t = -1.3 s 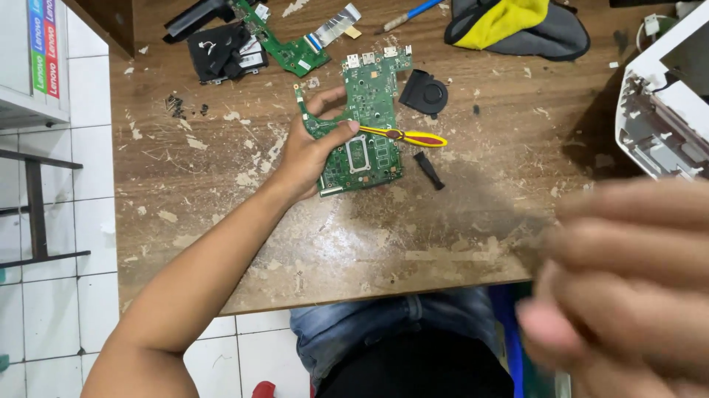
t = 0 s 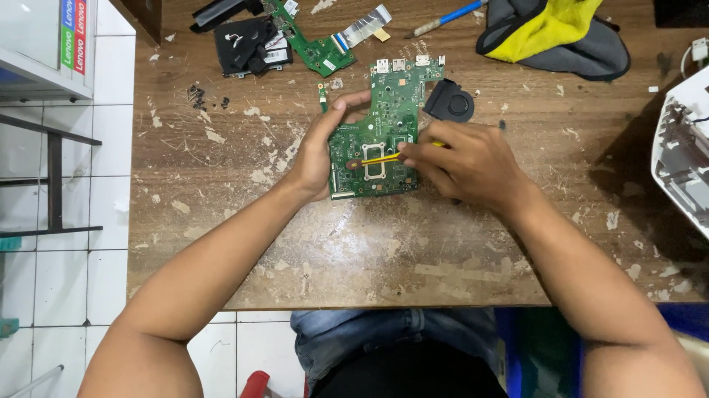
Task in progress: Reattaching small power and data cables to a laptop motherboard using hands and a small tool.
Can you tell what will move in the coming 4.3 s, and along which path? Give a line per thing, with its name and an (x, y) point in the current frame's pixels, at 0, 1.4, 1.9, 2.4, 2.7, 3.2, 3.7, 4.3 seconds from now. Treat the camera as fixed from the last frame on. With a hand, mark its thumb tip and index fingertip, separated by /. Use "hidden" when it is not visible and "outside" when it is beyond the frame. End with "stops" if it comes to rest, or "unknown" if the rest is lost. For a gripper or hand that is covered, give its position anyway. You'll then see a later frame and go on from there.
yellow and red toothbrush: (397, 156) (399, 136) (391, 160) (387, 137) (383, 150) (385, 166) (388, 180) (421, 177)
left hand: (339, 102)/(371, 93) (346, 104)/(381, 98) (337, 102)/(376, 98) (328, 96)/(378, 100) (323, 96)/(376, 99) (322, 95)/(374, 97) (322, 96)/(377, 99) (342, 100)/(376, 99)
right hand: (406, 158)/(416, 161) (408, 138)/(418, 139) (398, 153)/(409, 157) (398, 139)/(403, 142) (391, 143)/(402, 152) (392, 164)/(403, 167) (394, 181)/(411, 181) (424, 180)/(429, 178)

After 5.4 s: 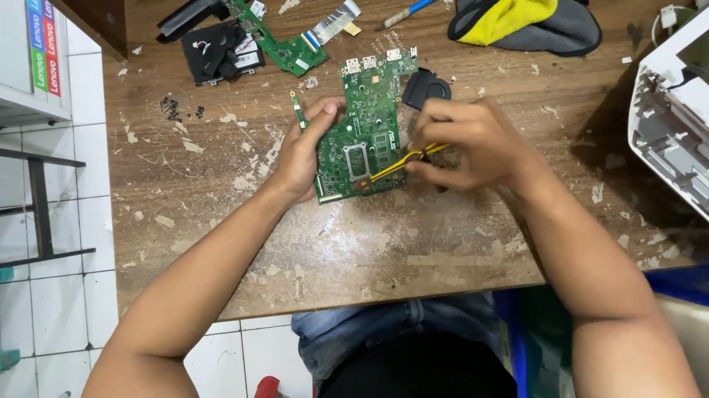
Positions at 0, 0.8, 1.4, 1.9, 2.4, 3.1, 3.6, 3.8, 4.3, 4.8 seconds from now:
yellow and red toothbrush: (404, 161) (396, 150) (405, 149) (403, 152) (386, 159) (402, 154) (400, 152) (403, 143) (405, 154) (404, 145)
right hand: (406, 171)/(417, 161) (398, 155)/(416, 150) (406, 156)/(423, 147) (402, 156)/(418, 147) (391, 162)/(402, 158) (402, 163)/(420, 150) (403, 160)/(423, 152) (401, 151)/(421, 144) (406, 159)/(422, 153) (404, 152)/(423, 146)

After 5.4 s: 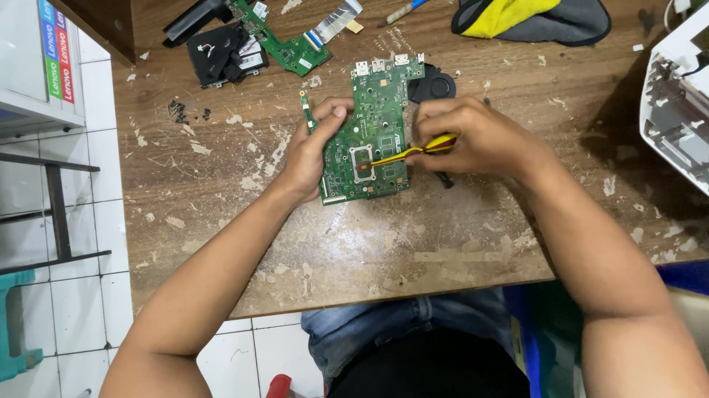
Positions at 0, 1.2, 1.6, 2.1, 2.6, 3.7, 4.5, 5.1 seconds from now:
green ASUS laptop motherboard: (368, 139) (368, 142) (369, 148) (372, 150) (371, 149) (364, 151) stops
yellow and red toothbrush: (408, 154) (418, 121) (404, 132) (410, 127) (418, 119) (429, 116) (405, 129) (420, 125)
left hand: (337, 111)/(355, 103) (339, 119)/(356, 106) (339, 126)/(365, 111) (340, 129)/(370, 108) (340, 133)/(364, 109) (334, 138)/(360, 121) (336, 136)/(362, 119) (336, 137)/(367, 118)
right hand: (412, 163)/(425, 159) (423, 123)/(445, 121) (412, 138)/(429, 137) (406, 129)/(432, 126) (414, 124)/(441, 117) (427, 123)/(457, 118) (399, 132)/(434, 134) (416, 129)/(448, 125)

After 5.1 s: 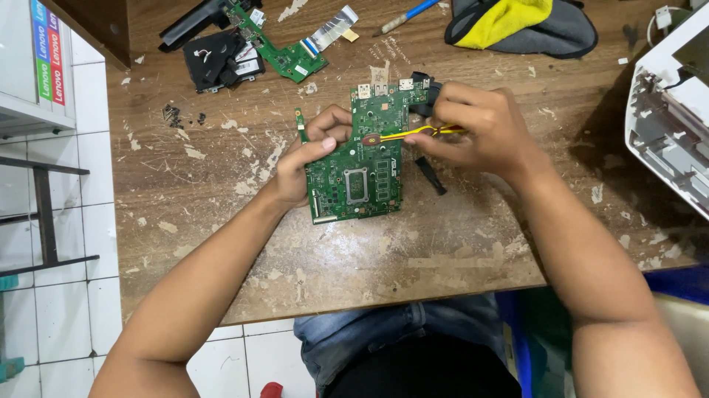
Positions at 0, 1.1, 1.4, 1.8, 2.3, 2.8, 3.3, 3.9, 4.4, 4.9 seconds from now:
left hand: (331, 144)/(362, 125) (329, 143)/(353, 127) (328, 142)/(354, 128) (329, 145)/(355, 129) (332, 145)/(357, 130) (324, 143)/(355, 130) (330, 150)/(357, 134) (324, 141)/(352, 130) (330, 144)/(350, 134) (330, 145)/(361, 135)
right hand: (410, 136)/(442, 134) (394, 144)/(428, 143) (407, 141)/(441, 139) (416, 139)/(454, 134) (410, 134)/(446, 134) (416, 130)/(451, 129) (407, 138)/(440, 138) (415, 126)/(446, 124) (408, 131)/(445, 127) (402, 138)/(436, 138)

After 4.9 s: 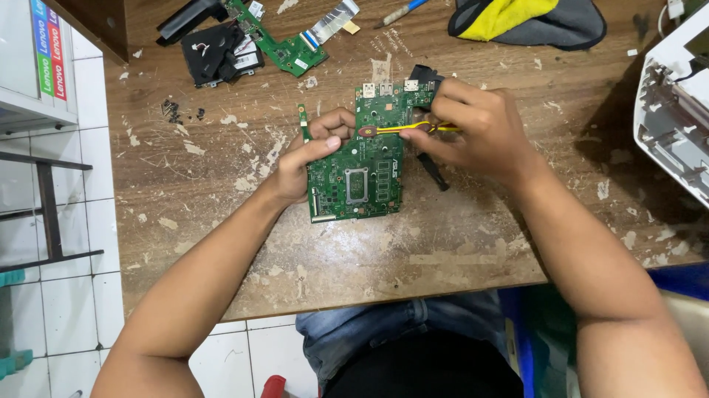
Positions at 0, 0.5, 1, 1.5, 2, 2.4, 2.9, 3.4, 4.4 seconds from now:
yellow and red toothbrush: (411, 127) (409, 131) (417, 124) (409, 132) (413, 130) (416, 121) (416, 132) (429, 145) (439, 133)
left hand: (330, 141)/(362, 130) (329, 139)/(362, 128) (325, 137)/(349, 125) (325, 137)/(352, 123) (326, 140)/(356, 123) (329, 136)/(354, 125) (330, 131)/(352, 122) (332, 126)/(350, 118) (328, 128)/(348, 115)
right hand: (404, 133)/(439, 133) (404, 135)/(440, 133) (410, 132)/(447, 125) (402, 137)/(439, 137) (405, 137)/(441, 135) (409, 125)/(445, 124) (407, 138)/(441, 132) (421, 143)/(450, 130) (431, 120)/(459, 118)

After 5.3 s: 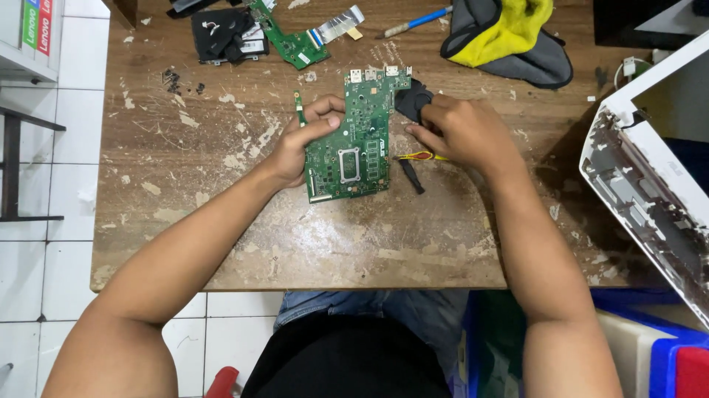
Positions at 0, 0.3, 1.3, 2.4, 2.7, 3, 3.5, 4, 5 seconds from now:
green ASUS laptop motherboard: (353, 142) (354, 143) (356, 145) (352, 144) (355, 142) (352, 141) (356, 147) (356, 153) (353, 160)
small black flat cable: (411, 176) (411, 176) (411, 176) (411, 176) (411, 176) (411, 176) (414, 172) (419, 124) (413, 129)
left hand: (329, 122)/(346, 112) (330, 120)/(348, 111) (328, 123)/(345, 115) (331, 131)/(350, 120) (337, 131)/(349, 123) (326, 126)/(345, 117) (327, 124)/(348, 117) (331, 128)/(355, 118) (337, 134)/(360, 126)
right hand: (415, 134)/(435, 134) (414, 135)/(436, 134) (448, 125)/(473, 163) (614, 217)/(591, 212) (466, 115)/(496, 134) (415, 143)/(442, 145) (417, 184)/(426, 180) (406, 130)/(413, 128) (406, 137)/(414, 142)

